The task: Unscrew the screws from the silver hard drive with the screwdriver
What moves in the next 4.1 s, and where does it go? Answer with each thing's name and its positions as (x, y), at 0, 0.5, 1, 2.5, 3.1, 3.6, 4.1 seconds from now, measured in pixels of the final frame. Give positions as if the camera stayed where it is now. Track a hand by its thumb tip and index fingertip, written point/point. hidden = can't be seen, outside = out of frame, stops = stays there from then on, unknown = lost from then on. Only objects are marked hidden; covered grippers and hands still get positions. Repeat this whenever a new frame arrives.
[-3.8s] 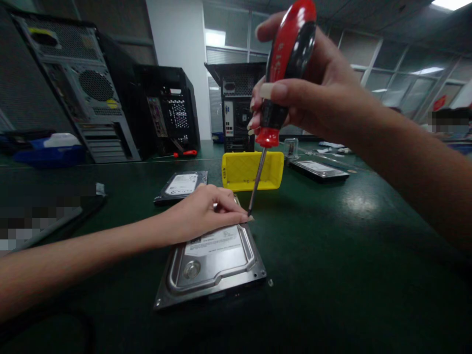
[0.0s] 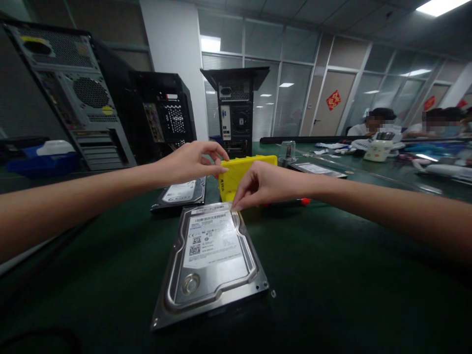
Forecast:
small metal screw: (232, 209) (236, 226) (239, 223) (241, 232) stops
right hand: (238, 214)/(232, 210) (246, 233)/(234, 227) (253, 227)/(235, 224) (252, 232)/(241, 232) stops

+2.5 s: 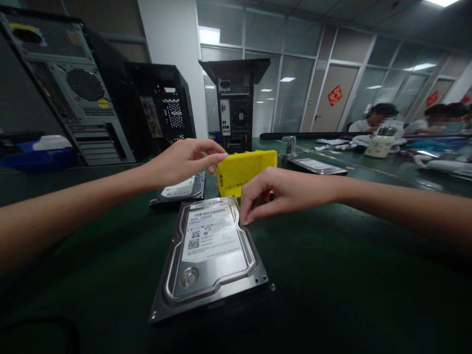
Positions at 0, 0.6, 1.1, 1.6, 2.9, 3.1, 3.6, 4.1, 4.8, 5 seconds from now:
left hand: (227, 159)/(226, 160) (226, 159)/(226, 160) (226, 160)/(226, 159) (226, 159)/(226, 160) (229, 161)/(228, 160) (229, 161)/(228, 160) (235, 152)/(226, 155) (234, 222)/(242, 215) (235, 231)/(243, 219) (236, 233)/(246, 221)
right hand: (251, 226)/(241, 225) (253, 225)/(239, 224) (253, 226)/(241, 225) (254, 225)/(241, 225) (258, 226)/(247, 223) (258, 226)/(247, 223) (260, 229)/(242, 228) stops

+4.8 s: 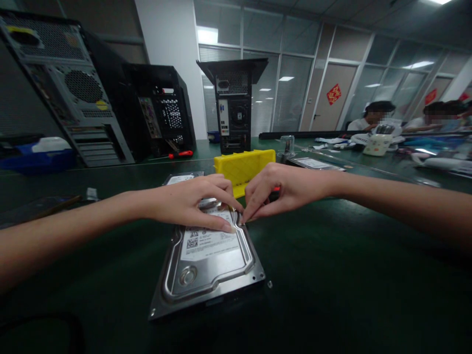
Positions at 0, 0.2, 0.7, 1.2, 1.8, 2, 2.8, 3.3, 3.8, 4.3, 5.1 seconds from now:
red and black screwdriver: (276, 193) (276, 193) (276, 193) (295, 195) (283, 107) (272, 115) (271, 109) (267, 112) (266, 113) (248, 105) (245, 103)
left hand: (232, 229)/(241, 218) (234, 232)/(244, 220) (237, 235)/(244, 224) (236, 233)/(247, 222) (233, 233)/(251, 223) (232, 234)/(249, 224) (230, 236)/(247, 221) (230, 235)/(245, 223) (231, 235)/(243, 224) (232, 232)/(247, 220) (236, 219)/(250, 216)
right hand: (260, 224)/(240, 225) (259, 225)/(240, 226) (259, 222)/(239, 222) (279, 200)/(272, 190) (297, 65)/(270, 62) (285, 73)/(265, 69) (286, 63)/(263, 57) (280, 71)/(261, 64) (280, 73)/(258, 61) (245, 63)/(233, 55) (266, 20)/outside

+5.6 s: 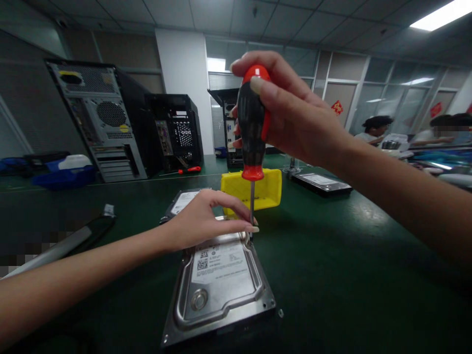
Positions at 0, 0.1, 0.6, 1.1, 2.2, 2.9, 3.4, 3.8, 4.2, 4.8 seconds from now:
right hand: (260, 93)/(234, 74) (256, 94)/(234, 77) (250, 100)/(239, 80) (259, 83)/(235, 76) (254, 92)/(225, 73) (250, 102)/(230, 80) stops

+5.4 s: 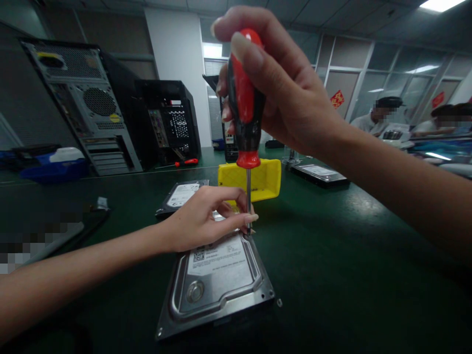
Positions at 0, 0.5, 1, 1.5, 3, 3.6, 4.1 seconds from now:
right hand: (245, 63)/(221, 33) (246, 67)/(217, 29) (247, 61)/(217, 26) (258, 45)/(209, 19) (256, 16)/(212, 42) (245, 34)/(218, 39) (235, 39)/(216, 26)

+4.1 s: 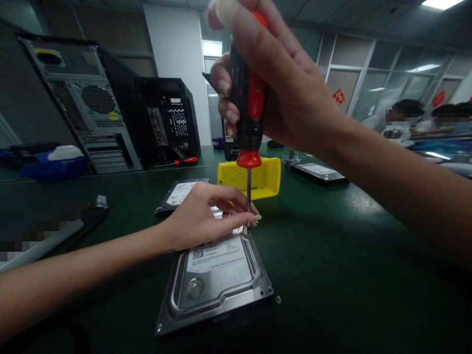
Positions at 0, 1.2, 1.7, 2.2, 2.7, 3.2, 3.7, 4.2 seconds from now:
left hand: (258, 221)/(256, 219) (254, 220)/(261, 218) (260, 207)/(262, 190) (260, 191)/(260, 181) (233, 277)/(262, 219) (236, 271)/(261, 239) (245, 249)/(263, 239) (246, 234)/(262, 239)

